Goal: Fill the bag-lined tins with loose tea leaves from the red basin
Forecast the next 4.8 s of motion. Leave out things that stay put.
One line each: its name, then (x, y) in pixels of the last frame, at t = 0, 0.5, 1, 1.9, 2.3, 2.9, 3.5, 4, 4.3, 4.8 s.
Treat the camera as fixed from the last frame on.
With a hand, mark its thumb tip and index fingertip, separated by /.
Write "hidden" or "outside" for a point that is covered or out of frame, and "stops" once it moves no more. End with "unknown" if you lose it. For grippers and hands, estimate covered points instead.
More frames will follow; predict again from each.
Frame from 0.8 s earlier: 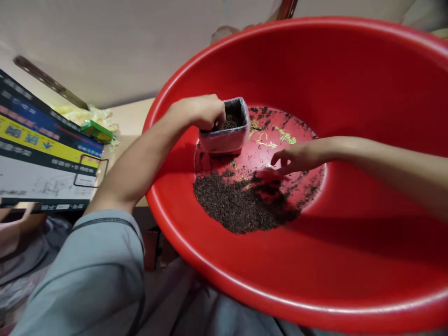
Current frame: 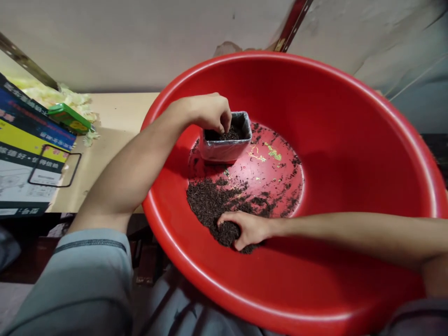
left hand: (218, 131)/(224, 134) (215, 115)/(224, 117) (206, 121)/(214, 127) unknown
right hand: (236, 251)/(220, 230) (239, 173)/(230, 156) (217, 121)/(216, 99) (268, 164)/(262, 153) (272, 165)/(267, 152) (260, 178)/(256, 157) (232, 227)/(196, 216) (205, 209)/(199, 211) (227, 182)/(219, 181) (224, 122)/(230, 109)

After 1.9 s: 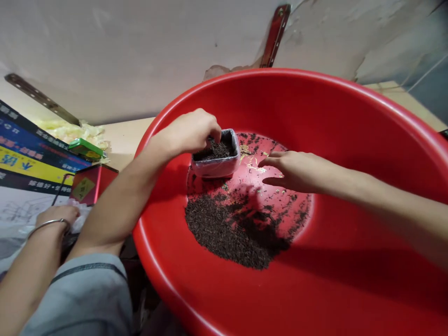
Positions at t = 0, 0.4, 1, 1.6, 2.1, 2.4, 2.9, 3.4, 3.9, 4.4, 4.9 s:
right hand: (263, 178)/(257, 166) (267, 179)/(261, 165) (260, 191)/(256, 169) (234, 245)/(195, 234) (204, 227)/(199, 228) (219, 200)/(210, 200) (209, 143)/(212, 131) (228, 157)/(225, 146) (270, 185)/(263, 167) (285, 181)/(272, 164) unknown

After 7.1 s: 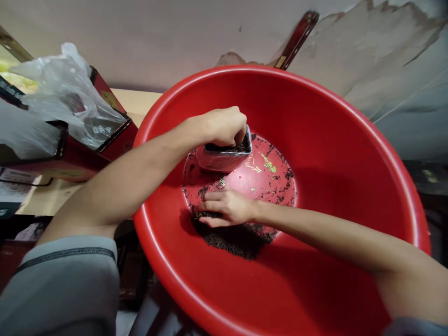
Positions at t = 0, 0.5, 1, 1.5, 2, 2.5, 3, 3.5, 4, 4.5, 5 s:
right hand: (201, 223)/(196, 212) (213, 136)/(211, 132) (254, 140)/(246, 129) (250, 209)/(240, 195) (248, 260)/(221, 242) (251, 261)/(232, 253) (246, 250)/(241, 260) (248, 241)/(243, 250) (248, 230)/(242, 238) (225, 131)/(217, 134) (262, 160)/(261, 162)

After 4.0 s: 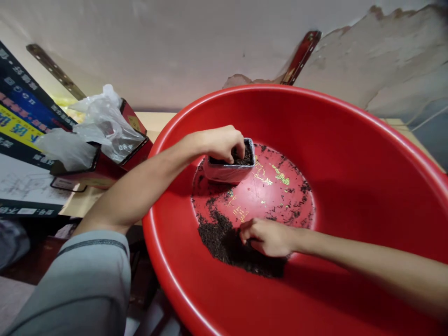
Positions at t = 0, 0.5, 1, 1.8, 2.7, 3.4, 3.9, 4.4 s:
left hand: (229, 159)/(242, 161) (219, 124)/(226, 125) (215, 152)/(223, 152) (228, 153)/(234, 151) (220, 133)/(228, 136) (239, 144)/(243, 146) (239, 146)/(242, 148) (232, 114)/(237, 114)
right hand: (254, 247)/(248, 255) (228, 147)/(221, 149) (262, 175)/(263, 176) (232, 254)/(218, 247) (242, 147)/(231, 147) (256, 238)/(235, 221) (251, 268)/(240, 269) (238, 177)/(232, 183)

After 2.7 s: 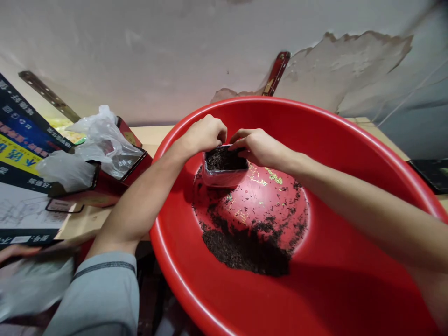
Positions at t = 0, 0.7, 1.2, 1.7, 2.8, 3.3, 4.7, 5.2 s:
red rectangular tea tin: (225, 168) (225, 168) (225, 168) (225, 168) (225, 168) (225, 168) (227, 174) (223, 177)
translucent plastic liner bag: (225, 176) (225, 176) (225, 176) (225, 176) (226, 162) (229, 147) (236, 145) (223, 157)
left hand: (216, 142)/(224, 144) (234, 150)/(238, 152) (235, 152)/(237, 153) (226, 125)/(230, 124) (219, 154)/(214, 154) (196, 152)/(201, 109) (214, 170)/(224, 144) unknown
right hand: (237, 153)/(227, 153) (260, 237)/(238, 224) (259, 269)/(248, 271) (238, 180)/(233, 186) unknown

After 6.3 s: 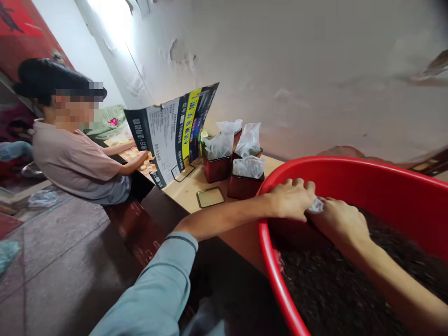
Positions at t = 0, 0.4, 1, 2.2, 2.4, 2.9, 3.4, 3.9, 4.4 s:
red rectangular tea tin: (308, 229) (322, 224) (301, 217) (306, 219) stops
translucent plastic liner bag: (316, 204) (331, 196) hidden (314, 204) (321, 211) (319, 210) (326, 213) (328, 222) hidden
dark rectangular tin lid: (210, 197) (210, 197) (210, 197) (210, 197) (210, 197) (213, 194) (210, 190) (333, 195) (302, 205)
left hand: (311, 218)/(314, 191) (336, 243)/(333, 188) (312, 215)/(332, 208) (295, 211)/(320, 206) (294, 214)/(323, 202) (225, 197)/(221, 185) (219, 200)/(217, 176) (339, 217)/(339, 189) (302, 216)/(344, 210)
right hand: (309, 203)/(301, 209) (336, 196)/(331, 201) (311, 214)/(299, 214) (329, 220)/(320, 217) (340, 242)/(325, 219) (324, 234)/(317, 213) (330, 236)/(325, 216) (343, 254)/(333, 230) (370, 256)/(352, 240)

